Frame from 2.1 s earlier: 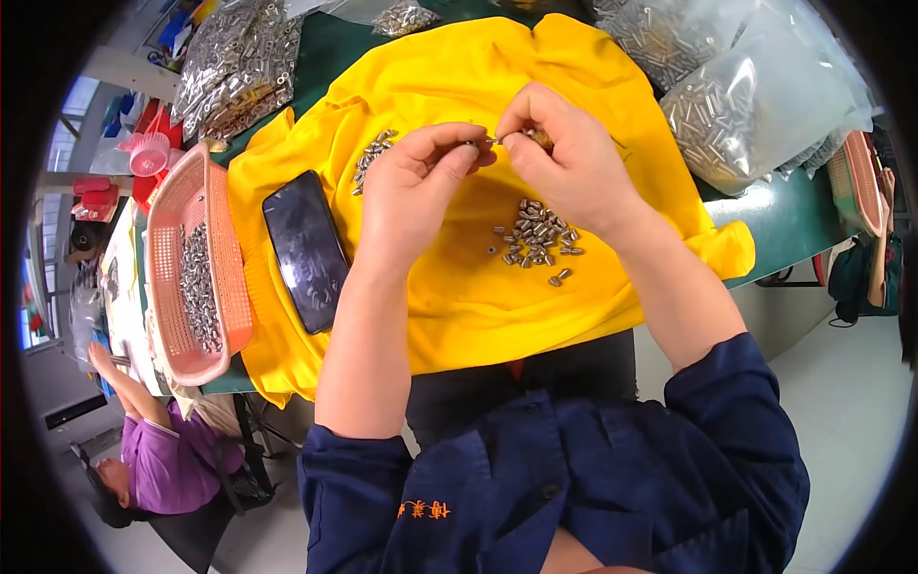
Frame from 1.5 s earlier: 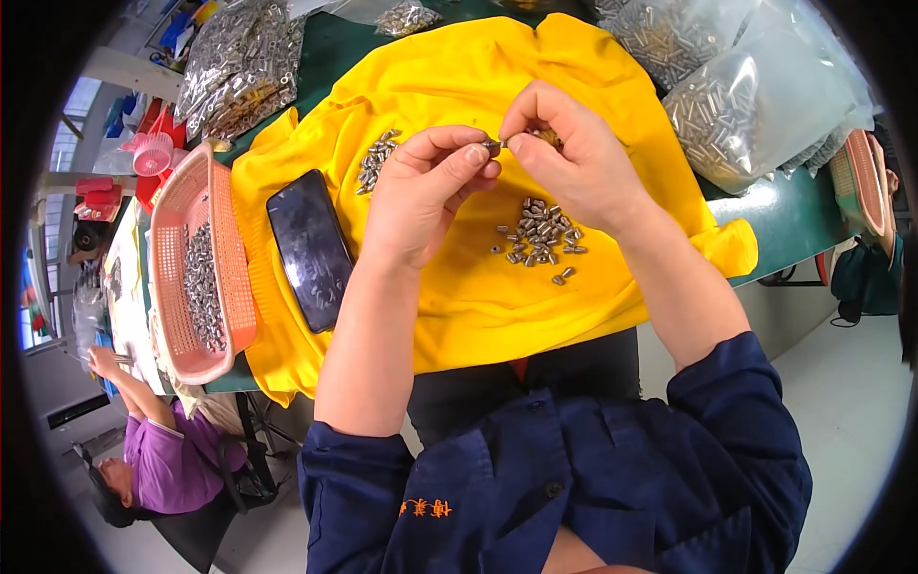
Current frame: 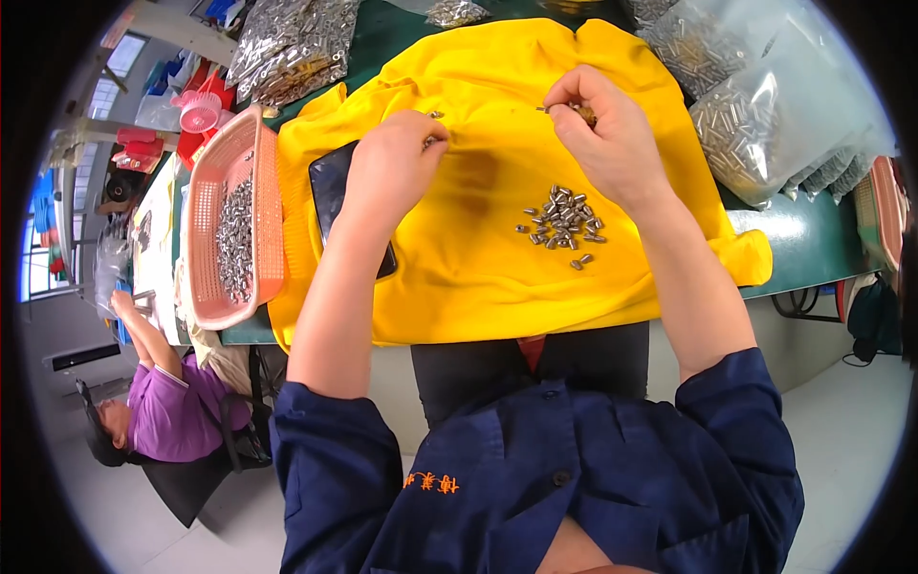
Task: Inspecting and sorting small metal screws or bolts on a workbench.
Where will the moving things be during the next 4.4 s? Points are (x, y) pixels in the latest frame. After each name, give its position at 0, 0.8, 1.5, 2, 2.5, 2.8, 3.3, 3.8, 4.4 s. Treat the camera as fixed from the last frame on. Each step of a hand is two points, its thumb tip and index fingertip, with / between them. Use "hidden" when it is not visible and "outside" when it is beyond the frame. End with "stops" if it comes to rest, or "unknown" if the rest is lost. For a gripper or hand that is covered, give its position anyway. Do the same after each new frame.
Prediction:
small brass-handled gauge pin: (571, 109) (547, 145) (551, 131) (547, 138) (567, 97) (577, 101) (562, 116) (555, 134) (542, 143)
small silver metal part: (432, 141) (514, 150) (493, 136) (512, 147) hidden hidden hidden hidden hidden
small silver metal part: hidden hidden hidden hidden hidden hidden (437, 129) (511, 142) (513, 147)
left hand: (440, 145)/(441, 137) (508, 153)/(507, 137) (484, 141)/(491, 123) (494, 149)/(502, 132) (525, 201)/(536, 185) (458, 141)/(465, 125) (433, 135)/(436, 128) (501, 150)/(505, 127) (506, 150)/(510, 138)
right hand: (559, 112)/(556, 106) (533, 152)/(537, 147) (540, 133)/(540, 132) (532, 148)/(532, 145) (570, 97)/(563, 94) (568, 104)/(564, 102) (550, 117)/(547, 112) (537, 138)/(537, 139) (531, 147)/(534, 144)

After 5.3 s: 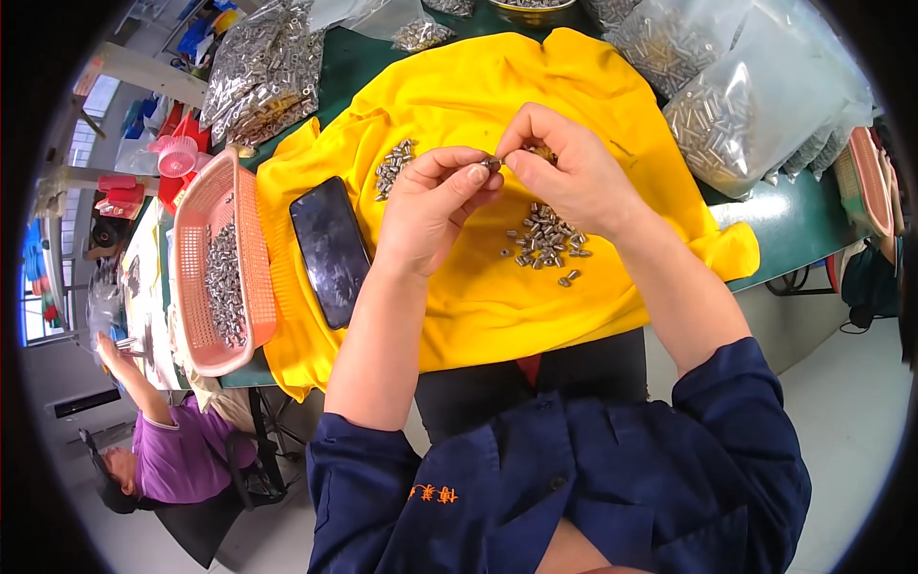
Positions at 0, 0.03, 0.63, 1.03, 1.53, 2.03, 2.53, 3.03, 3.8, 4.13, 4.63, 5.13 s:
small brass-handled gauge pin: (529, 151) (530, 152) (533, 121) (549, 116) (542, 127) (529, 157) (527, 163) (539, 142) (527, 157) (528, 160) (520, 133) (545, 124)
small silver metal part: hidden hidden hidden hidden hidden (485, 170) (491, 174) (455, 158) (487, 168) (489, 170) (473, 165) hidden
left hand: (472, 170)/(475, 155) (473, 170)/(476, 155) (483, 179)/(489, 172) (426, 173)/(426, 162) (414, 185)/(410, 179) (473, 176)/(478, 158) (479, 180)/(485, 164) (463, 168)/(470, 160) (471, 171)/(474, 156) (474, 173)/(477, 157) (481, 178)/(483, 165) (389, 202)/(391, 193)
right hand: (513, 162)/(513, 159) (513, 163)/(513, 160) (529, 122)/(524, 124) (537, 116)/(533, 114) (526, 128)/(523, 125) (514, 160)/(514, 158) (514, 171)/(516, 166) (522, 150)/(521, 143) (511, 164)/(512, 159) (512, 168)/(512, 163) (520, 140)/(518, 134) (529, 127)/(526, 123)

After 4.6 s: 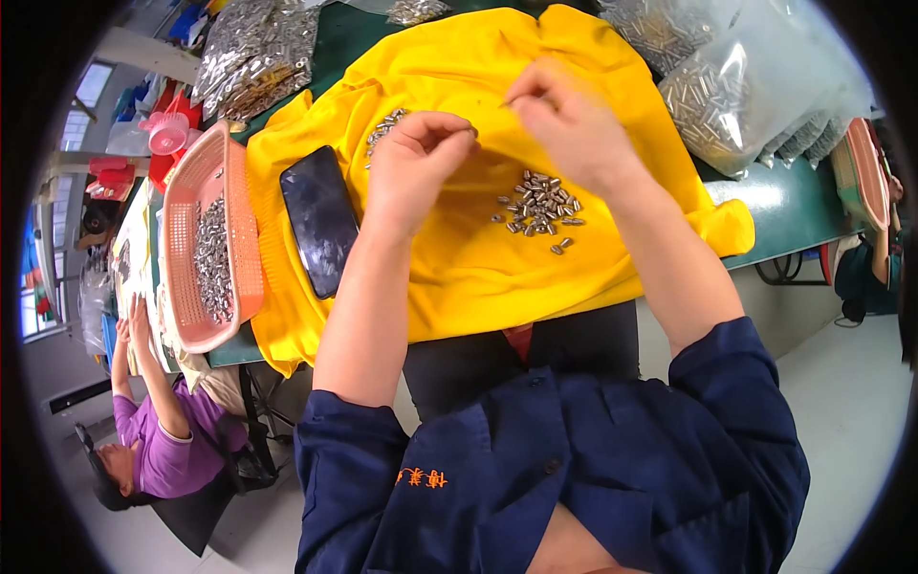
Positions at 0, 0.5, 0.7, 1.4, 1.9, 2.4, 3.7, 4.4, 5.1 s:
small brass-handled gauge pin: (521, 100) (546, 92) (544, 93) (528, 127) (522, 137) (524, 136) (508, 150) (537, 115) (525, 120)
small silver metal part: hidden hidden (389, 170) (486, 142) (492, 145) (492, 142) (481, 159) hidden hidden
left hand: (480, 145)/(482, 132) (386, 168)/(388, 160) (387, 173)/(387, 162) (475, 148)/(479, 133) (485, 151)/(486, 136) (484, 149)/(484, 136) (473, 159)/(474, 149) outside (415, 157)/(414, 146)
right hand: (521, 107)/(518, 101) (530, 94)/(526, 91) (529, 97)/(526, 93) (513, 134)/(510, 132) (511, 143)/(512, 136) (509, 140)/(512, 134) (496, 158)/(497, 150) (523, 115)/(529, 108) (510, 125)/(510, 117)

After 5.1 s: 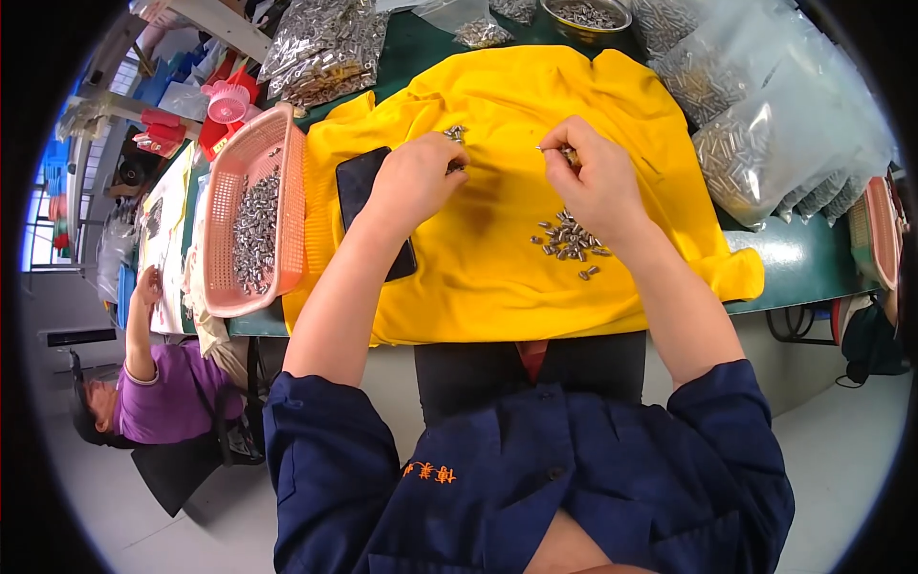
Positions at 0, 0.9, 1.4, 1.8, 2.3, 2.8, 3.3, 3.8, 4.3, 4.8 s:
small brass-handled gauge pin: (567, 152) (567, 150) (566, 162) (566, 167) (573, 149) (569, 158) (561, 146) (602, 122) (583, 136) (572, 156)
small silver metal part: (456, 166) (516, 159) (530, 168) (539, 171) (521, 160) (532, 163) (513, 148) hidden hidden hidden
small silver metal part: hidden hidden hidden hidden hidden hidden hidden hidden (489, 150) (535, 164)
left hand: (461, 172)/(461, 162) (517, 165)/(517, 152) (530, 176)/(527, 160) (529, 176)/(531, 163) (513, 166)/(519, 152) (519, 166)/(523, 150) (508, 157)/(512, 147) (496, 167)/(499, 152) (485, 158)/(486, 147) (529, 169)/(533, 156)
right hand: (553, 155)/(554, 148) (554, 152)/(555, 148) (552, 167)/(552, 165) (552, 171)/(553, 163) (559, 152)/(562, 149) (554, 161)/(554, 159) (559, 146)/(556, 143) (588, 124)/(585, 122) (571, 137)/(571, 136) (557, 161)/(557, 160)

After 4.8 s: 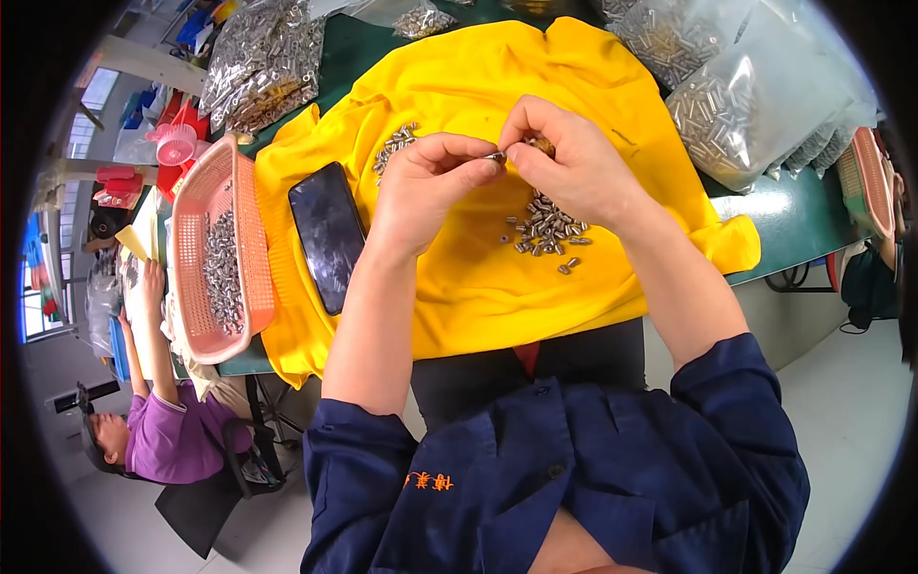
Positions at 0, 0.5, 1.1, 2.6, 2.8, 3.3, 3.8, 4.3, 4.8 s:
small brass-handled gauge pin: (532, 143) (529, 149) (536, 135) (564, 113) (569, 107) (550, 121) (545, 126) (541, 133) (529, 157)
small silver metal part: (493, 156) (494, 156) (467, 150) (540, 204) hidden hidden hidden hidden hidden
left hand: (487, 164)/(490, 148) (486, 164)/(487, 148) (470, 155)/(473, 146) (523, 209)/(529, 193) (457, 150)/(464, 134) (414, 138)/(417, 131) (414, 147)/(416, 141) (476, 149)/(479, 136) (490, 161)/(493, 150)
right hand: (516, 152)/(516, 150) (518, 156)/(518, 150) (519, 144)/(522, 139) (546, 113)/(543, 108) (552, 111)/(551, 105) (536, 128)/(535, 119) (531, 130)/(531, 123) (532, 136)/(531, 130) (519, 159)/(519, 153)

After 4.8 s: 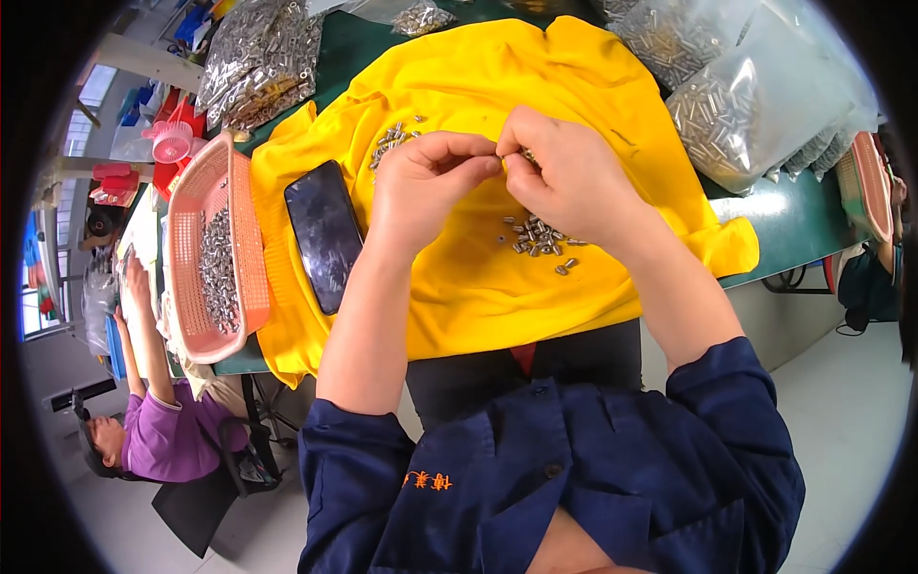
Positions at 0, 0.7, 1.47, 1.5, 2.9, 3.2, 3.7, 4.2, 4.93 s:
small brass-handled gauge pin: (525, 155) (528, 134) (519, 140) (522, 137) (540, 132) (534, 145) (552, 117) (540, 129) (537, 131)
small silver metal part: (496, 156) (469, 135) (487, 147) (487, 139) hidden hidden hidden hidden hidden
small silver metal part: hidden hidden hidden hidden (501, 142) (503, 146) (460, 137) (474, 141) (498, 138)
left hand: (485, 160)/(488, 148) (463, 147)/(467, 129) (474, 147)/(479, 140) (476, 148)/(481, 142) (493, 145)/(498, 132) (494, 151)/(500, 142) (461, 144)/(461, 134) (477, 146)/(479, 134) (485, 141)/(488, 129)
right hand: (515, 157)/(515, 151) (517, 138)/(517, 134) (506, 146)/(508, 143) (511, 141)/(512, 138) (520, 143)/(520, 137) (521, 151)/(521, 143) (537, 123)/(537, 121) (524, 134)/(526, 129) (518, 141)/(518, 137)

